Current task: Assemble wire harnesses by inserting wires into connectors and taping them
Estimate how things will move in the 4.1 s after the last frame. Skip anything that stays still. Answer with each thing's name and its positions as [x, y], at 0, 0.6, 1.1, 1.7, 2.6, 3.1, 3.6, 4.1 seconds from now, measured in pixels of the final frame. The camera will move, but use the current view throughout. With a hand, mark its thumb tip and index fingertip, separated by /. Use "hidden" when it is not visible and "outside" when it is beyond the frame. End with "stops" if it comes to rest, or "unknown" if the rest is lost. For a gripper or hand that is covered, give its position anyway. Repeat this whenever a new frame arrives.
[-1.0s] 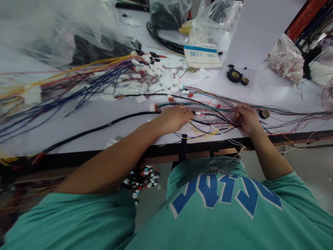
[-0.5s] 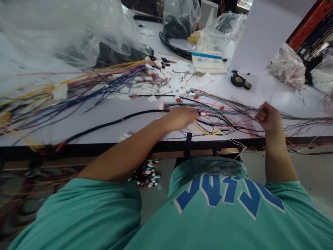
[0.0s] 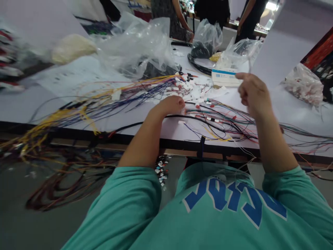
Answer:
multicolored wire bundle with white connector: [190, 107] [191, 100] [191, 104] [191, 105] [191, 105] [191, 106] stops
right hand: [241, 78]/[234, 79] [197, 105]/[192, 104] [201, 110]/[197, 113] [196, 108]/[196, 116] [193, 111]/[191, 114] [193, 111]/[192, 115] [195, 109]/[194, 115] [200, 109]/[196, 111]

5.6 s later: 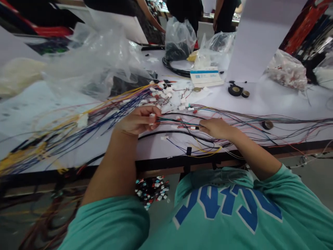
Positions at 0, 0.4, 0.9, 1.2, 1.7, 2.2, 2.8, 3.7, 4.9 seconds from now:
left hand: [156, 120]/[159, 118] [159, 126]/[162, 124] [161, 128]/[162, 123] [161, 128]/[162, 124] [162, 127]/[161, 124] [162, 128]/[162, 125] [162, 128]/[162, 124] [162, 128]/[162, 124] [165, 123]/[165, 117]
right hand: [199, 129]/[201, 130] [214, 133]/[213, 133] [210, 125]/[209, 126] [213, 109]/[212, 108] [213, 107]/[213, 107] [214, 104]/[215, 104] [219, 99]/[219, 100] [216, 102]/[216, 104] [221, 101]/[216, 103]

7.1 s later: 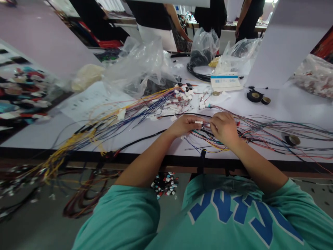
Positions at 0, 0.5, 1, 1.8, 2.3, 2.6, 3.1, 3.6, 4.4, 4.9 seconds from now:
multicolored wire bundle with white connector: [205, 126] [201, 128] [201, 128] [204, 127] [205, 127] [204, 128] [203, 127] [203, 127] [198, 121] [202, 125]
left hand: [202, 127]/[206, 123] [201, 126]/[201, 123] [201, 125]/[201, 122] [203, 127]/[204, 124] [202, 127]/[204, 123] [200, 124]/[203, 120] [201, 123]/[202, 120] [202, 123]/[202, 121] [195, 115]/[199, 114] [200, 124]/[205, 119]
right hand: [210, 122]/[208, 123] [229, 114]/[227, 116] [225, 120]/[223, 123] [217, 120]/[209, 123] [212, 126]/[211, 129] [243, 113]/[243, 115] [223, 117]/[220, 119] [290, 89]/[284, 83] [205, 120]/[204, 123] [209, 126]/[208, 131]

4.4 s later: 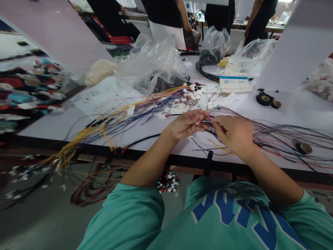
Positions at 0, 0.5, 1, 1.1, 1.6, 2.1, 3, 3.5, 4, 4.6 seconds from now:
multicolored wire bundle with white connector: [208, 122] [211, 127] [212, 128] [212, 127] [212, 127] [212, 127] [212, 126] [211, 121] [211, 121] [205, 114]
left hand: [205, 116]/[208, 115] [209, 126]/[214, 120] [211, 127]/[214, 121] [211, 128]/[213, 122] [210, 129]/[215, 123] [212, 130]/[215, 125] [212, 128]/[215, 123] [206, 118]/[209, 114] [207, 116]/[208, 112] [200, 109]/[198, 106]
right hand: [216, 122]/[213, 125] [219, 129]/[217, 133] [219, 130]/[218, 135] [219, 130]/[218, 135] [218, 130]/[216, 136] [217, 130]/[215, 136] [215, 128]/[214, 133] [210, 130]/[214, 118] unknown

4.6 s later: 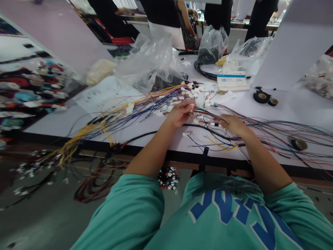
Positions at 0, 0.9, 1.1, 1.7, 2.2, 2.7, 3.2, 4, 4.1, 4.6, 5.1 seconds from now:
multicolored wire bundle with white connector: [201, 111] [202, 108] [211, 99] [230, 90] [245, 102] [238, 101] [231, 100] [259, 108] stops
black tape roll: [299, 144] [299, 144] [299, 144] [299, 144] [299, 144] [299, 144] [297, 144] [257, 119] [257, 119] [256, 119] [255, 110]
left hand: [197, 107]/[194, 104] [193, 107]/[191, 101] [199, 110]/[199, 104] [236, 96]/[236, 101] [241, 106]/[240, 110] [235, 108]/[234, 110] [231, 105]/[230, 109] [249, 116]/[251, 117] [249, 116]/[251, 118] [252, 116]/[249, 118] [261, 117]/[249, 119]
right hand: [219, 121]/[219, 126] [219, 120]/[221, 125] [223, 115]/[224, 120] [240, 102]/[236, 103] [247, 93]/[244, 94] [255, 91]/[254, 89] [293, 145]/[289, 145] [258, 123]/[251, 123] [258, 123]/[250, 122] [256, 123]/[249, 122] [255, 116]/[248, 115]

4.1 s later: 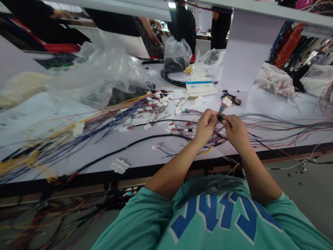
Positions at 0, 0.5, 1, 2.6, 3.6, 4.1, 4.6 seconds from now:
multicolored wire bundle with white connector: [222, 108] [222, 109] [222, 110] [222, 111] [225, 112] [224, 113] [230, 105]
black tape roll: [221, 118] [221, 118] [218, 110] [215, 106] [214, 111] [208, 112] [221, 119]
left hand: [216, 116]/[217, 118] [218, 116]/[216, 118] [223, 116]/[215, 119] [218, 113]/[211, 114] [217, 119]/[212, 121] [217, 109]/[212, 117] [222, 120]/[216, 119]
right hand: [224, 121]/[218, 122] [222, 122]/[217, 121] [221, 116]/[215, 116] [214, 114]/[215, 114] [216, 113]/[219, 115] [211, 115]/[215, 120] [219, 109]/[225, 114]

